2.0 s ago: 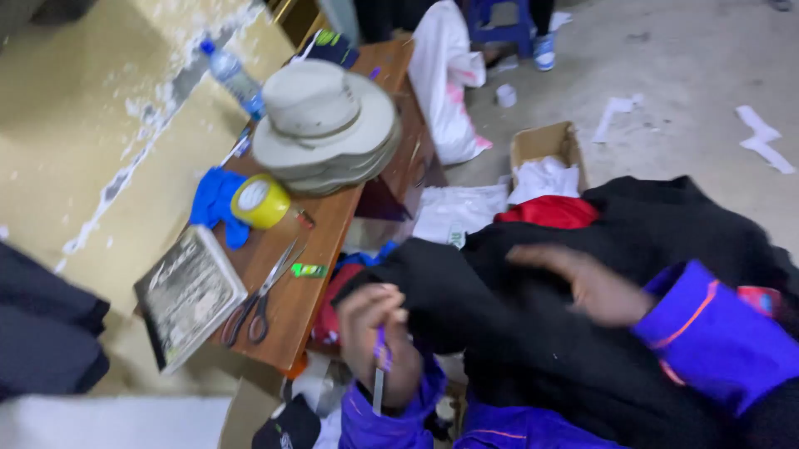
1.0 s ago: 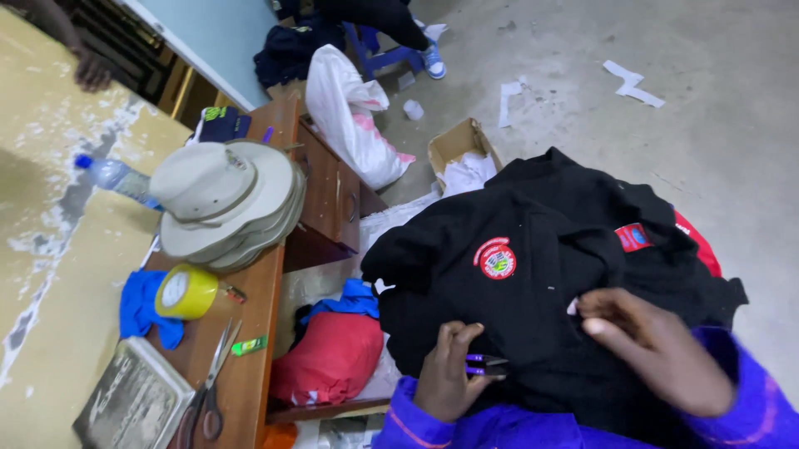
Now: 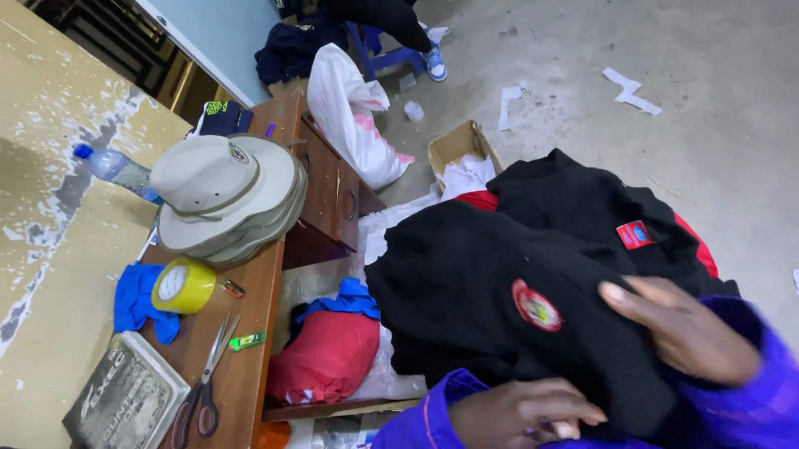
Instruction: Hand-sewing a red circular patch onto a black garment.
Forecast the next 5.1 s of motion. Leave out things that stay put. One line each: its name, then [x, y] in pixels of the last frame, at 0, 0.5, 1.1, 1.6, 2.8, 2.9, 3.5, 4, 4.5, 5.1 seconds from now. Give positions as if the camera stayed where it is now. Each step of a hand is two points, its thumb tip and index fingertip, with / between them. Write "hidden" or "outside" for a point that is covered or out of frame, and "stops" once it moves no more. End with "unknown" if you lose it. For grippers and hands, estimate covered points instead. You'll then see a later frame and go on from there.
black sweater with round red patch: [512, 299] [510, 287] [510, 290] [503, 295] [510, 285] stops
purple thread snips: [522, 377] [468, 336] [508, 352] [453, 294] [508, 302] [506, 301] [509, 300] [506, 295] [505, 296] [509, 302]
left hand: [567, 440]/[599, 420] [505, 334]/[517, 316] [555, 360]/[585, 337] [487, 287]/[481, 292] [510, 308]/[519, 289] [510, 308]/[519, 288] [510, 302]/[520, 287] [512, 297]/[519, 280] [504, 303]/[512, 279] [507, 306]/[520, 292]
right hand: [603, 294]/[562, 299] [576, 310]/[558, 282] [584, 336]/[564, 286] [573, 347]/[555, 301] [578, 323]/[559, 296] [577, 322]/[560, 300] [579, 325]/[561, 295] [581, 320]/[559, 295] [595, 320]/[582, 296] [597, 320]/[588, 302]

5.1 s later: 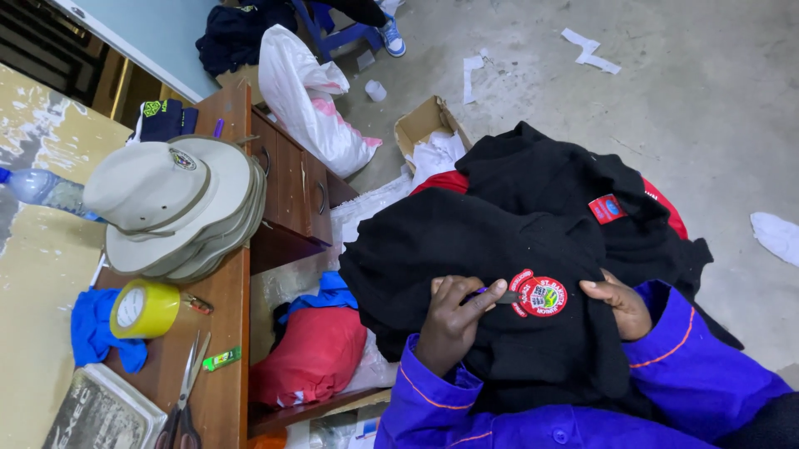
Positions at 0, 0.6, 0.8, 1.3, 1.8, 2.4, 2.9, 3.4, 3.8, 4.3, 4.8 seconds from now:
purple thread snips: [492, 294] [498, 284] [493, 291] [493, 287] [506, 289] [503, 290] [499, 304] [515, 304] stops
left hand: [490, 298]/[501, 284] [498, 289]/[511, 271] [491, 294]/[503, 275] [489, 289]/[509, 272] [496, 292]/[517, 276] [499, 292]/[512, 275] [504, 309]/[507, 286] [519, 312]/[515, 286] [521, 313]/[519, 286] [517, 315]/[515, 287] [519, 317]/[513, 289]
right hand: [581, 299]/[570, 281] [584, 290]/[573, 272] [581, 289]/[569, 270] [581, 289]/[569, 268] [579, 293]/[569, 270] [570, 298]/[553, 282] [569, 299]/[554, 285] [574, 301]/[559, 291] [572, 299]/[564, 286] [572, 301]/[566, 300] [571, 304]/[579, 310]

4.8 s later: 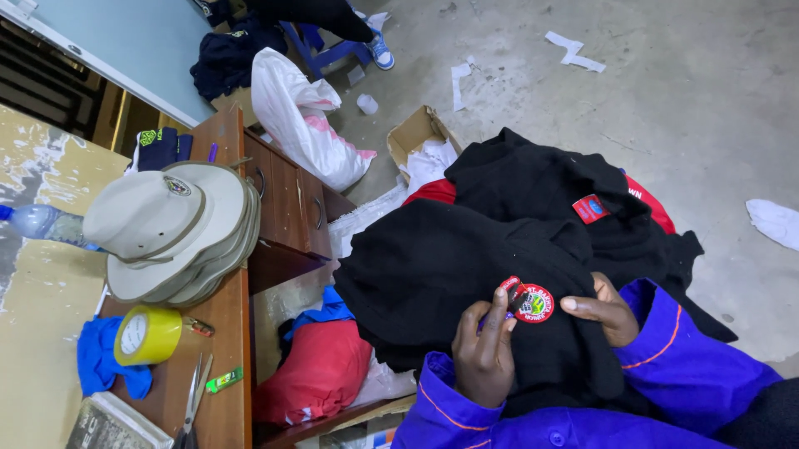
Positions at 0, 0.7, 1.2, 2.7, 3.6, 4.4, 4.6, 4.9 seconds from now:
purple thread snips: [506, 309] [509, 312] [507, 314] [502, 305] [489, 287] [495, 284] [499, 286] [503, 291]
left hand: [509, 320]/[502, 293] [516, 321]/[507, 294] [513, 323]/[505, 297] [499, 312]/[497, 290] [483, 298]/[503, 279] [508, 296]/[507, 275] [511, 290]/[513, 274] [508, 292]/[516, 281]
right hand: [563, 304]/[571, 309] [561, 304]/[551, 303] [561, 299]/[542, 293] [566, 294]/[540, 273] [571, 289]/[572, 286] [554, 304]/[550, 294] [558, 305]/[547, 292] [556, 309]/[553, 302]

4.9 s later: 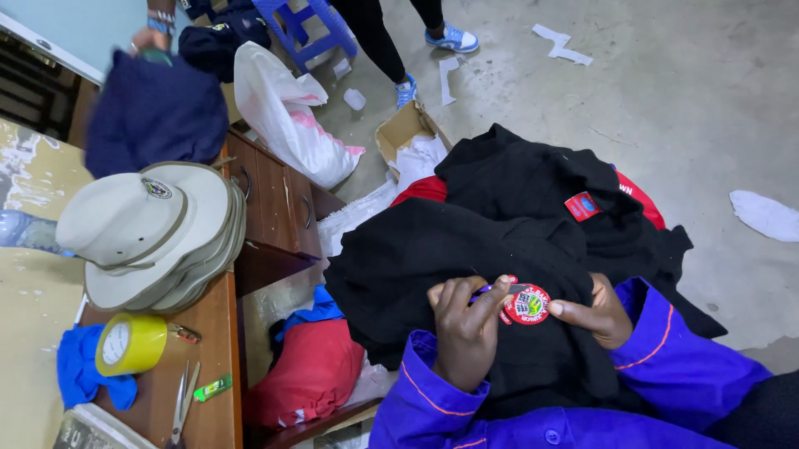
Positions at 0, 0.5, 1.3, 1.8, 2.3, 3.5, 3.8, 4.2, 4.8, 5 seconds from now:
purple thread snips: [497, 292] [505, 315] [516, 349] [501, 313] [509, 306] stops
left hand: [502, 292]/[510, 281] [483, 307]/[494, 295] [520, 331]/[550, 291] [513, 318]/[504, 283] stops
right hand: [550, 307]/[547, 300] [558, 286]/[543, 281] [564, 276]/[537, 273] [555, 283]/[542, 280] [557, 281]/[538, 278] [558, 282]/[542, 280] [558, 282]/[541, 283] [557, 282]/[536, 274] stops

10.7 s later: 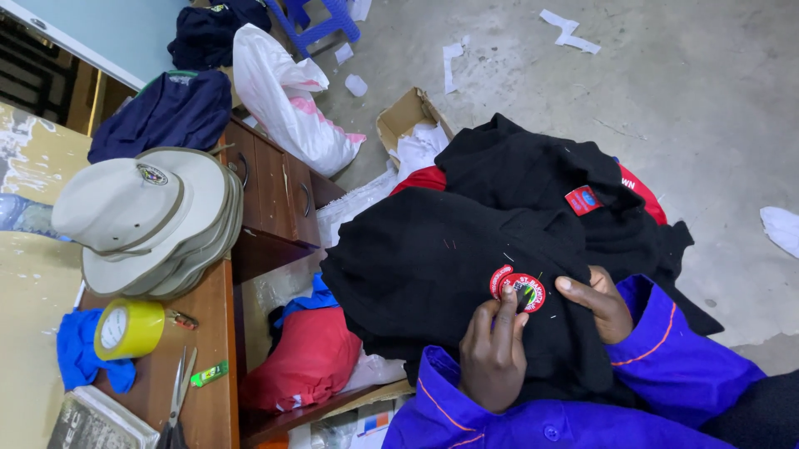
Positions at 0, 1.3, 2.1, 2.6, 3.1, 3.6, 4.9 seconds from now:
purple thread snips: [517, 304] [520, 303] [520, 301] [518, 301] [501, 303] [505, 308] [506, 309]
left hand: [524, 316]/[510, 288] [523, 316]/[512, 289] [522, 313]/[514, 288] [516, 312]/[512, 290] [508, 312]/[517, 295] stops
right hand: [558, 282]/[542, 282] [560, 284]/[549, 288] [557, 286]/[542, 285] [555, 286]/[543, 288] [555, 297]/[544, 266] stops

